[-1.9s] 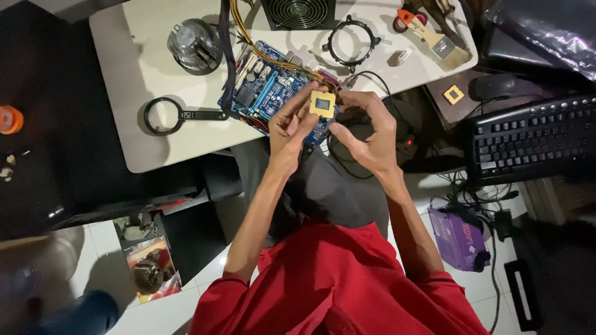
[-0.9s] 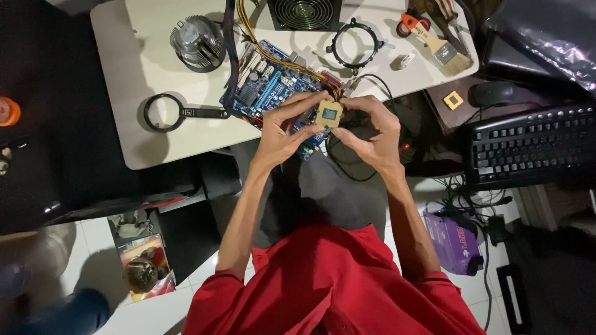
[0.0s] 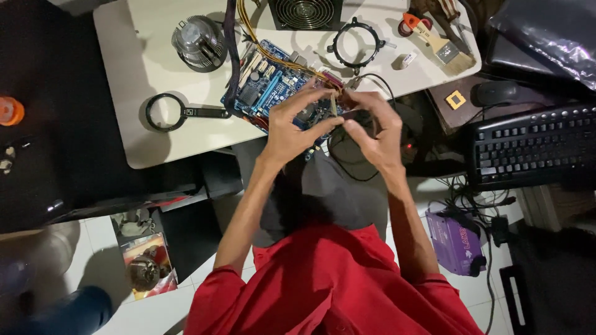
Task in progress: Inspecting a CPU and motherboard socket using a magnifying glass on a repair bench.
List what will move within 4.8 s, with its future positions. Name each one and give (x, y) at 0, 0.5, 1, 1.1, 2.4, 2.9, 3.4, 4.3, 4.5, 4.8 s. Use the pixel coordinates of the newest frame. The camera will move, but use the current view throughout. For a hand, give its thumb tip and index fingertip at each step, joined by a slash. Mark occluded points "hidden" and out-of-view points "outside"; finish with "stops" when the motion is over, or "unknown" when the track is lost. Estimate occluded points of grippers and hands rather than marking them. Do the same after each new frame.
square CPU chip with gold underside and silver top: (333, 106) (335, 106) (328, 109) (325, 110) (301, 104) (300, 104) (302, 108) stops
left hand: (340, 120)/(331, 90) (336, 117)/(337, 92) (322, 121)/(331, 94) (318, 122)/(329, 95) (295, 113)/(303, 93) (296, 111)/(302, 96) (294, 114)/(304, 99) stops
right hand: (340, 119)/(347, 93) (341, 118)/(345, 92) (334, 117)/(339, 96) (331, 119)/(336, 99) (384, 107)/(379, 108) (390, 116)/(389, 127) (385, 128)/(385, 135) (318, 188)/(330, 196) (310, 191)/(322, 197) (306, 194)/(314, 200)

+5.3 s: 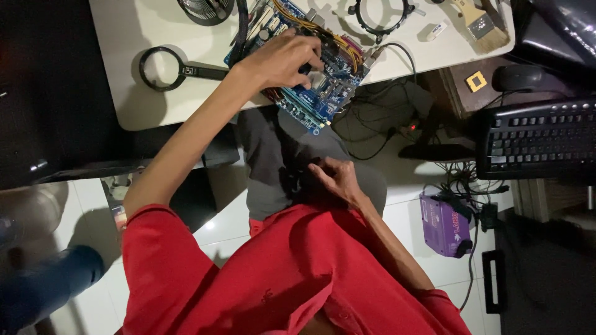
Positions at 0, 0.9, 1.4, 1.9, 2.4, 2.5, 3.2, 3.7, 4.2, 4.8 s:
left hand: (309, 88)/(320, 67) (308, 88)/(317, 70) (306, 84)/(318, 69) (308, 85)/(319, 68) (306, 84)/(318, 68) (306, 84)/(318, 67) (305, 83)/(318, 70) (301, 74)/(316, 49) (278, 114)/(275, 101) (299, 132)/(292, 124)
right hand: (312, 168)/(321, 176) (311, 166)/(323, 175) (311, 165)/(322, 175) (312, 165)/(322, 174) (311, 164)/(320, 174) (311, 165)/(320, 174) (311, 164)/(321, 173) (319, 162)/(329, 166) (318, 79)/(312, 69) (324, 85)/(312, 74)

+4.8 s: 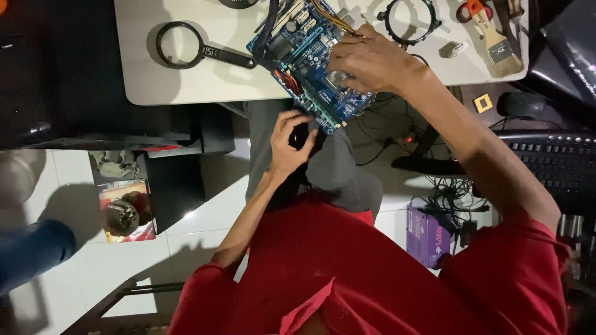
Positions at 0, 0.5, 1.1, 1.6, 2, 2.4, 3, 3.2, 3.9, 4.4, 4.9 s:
metal CPU socket retention bracket with lever: (346, 91) (346, 91) (346, 91) (347, 88) (336, 78) (334, 75) (333, 76) (333, 76) (333, 76) (332, 76) (325, 71)
left hand: (315, 128)/(309, 119) (318, 127)/(316, 117) (319, 84)/(320, 76) (321, 83)/(314, 79) (322, 67)/(308, 81) (314, 70)/(310, 76) (314, 78)/(313, 71) (316, 79)/(314, 70) (321, 79)/(330, 63) (306, 71)/(325, 64) (307, 66)/(324, 59)
right hand: (344, 84)/(332, 72) (344, 82)/(337, 67) (374, 106)/(364, 95) (358, 89)/(355, 84) (339, 73)/(332, 58) (347, 63)/(332, 57) (355, 102)/(345, 93) (359, 109)/(352, 102) (351, 106)/(346, 99) (344, 96)/(341, 89) (322, 82)/(327, 71)

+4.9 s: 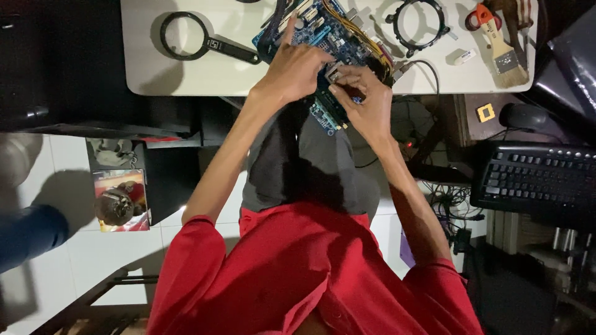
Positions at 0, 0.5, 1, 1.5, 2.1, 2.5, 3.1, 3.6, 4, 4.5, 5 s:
left hand: (318, 69)/(334, 62) (348, 82)/(317, 71) (342, 80)/(325, 62) (335, 73)/(329, 61) (329, 72)/(329, 61) (328, 77)/(330, 61) (323, 75)/(327, 64) (319, 68)/(324, 66) stops
right hand: (332, 86)/(338, 75) (335, 94)/(334, 90) (356, 119)/(340, 96) (349, 112)/(337, 91) (347, 105)/(329, 86) stops

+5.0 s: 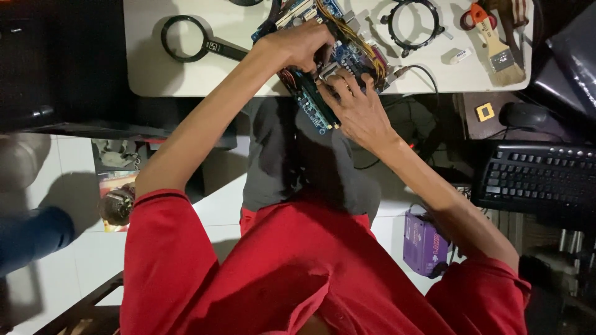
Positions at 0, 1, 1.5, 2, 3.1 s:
left hand: (311, 67)/(318, 64) (316, 79)/(319, 66) (316, 75)/(318, 64) (311, 76)/(320, 64) (310, 65)/(318, 63)

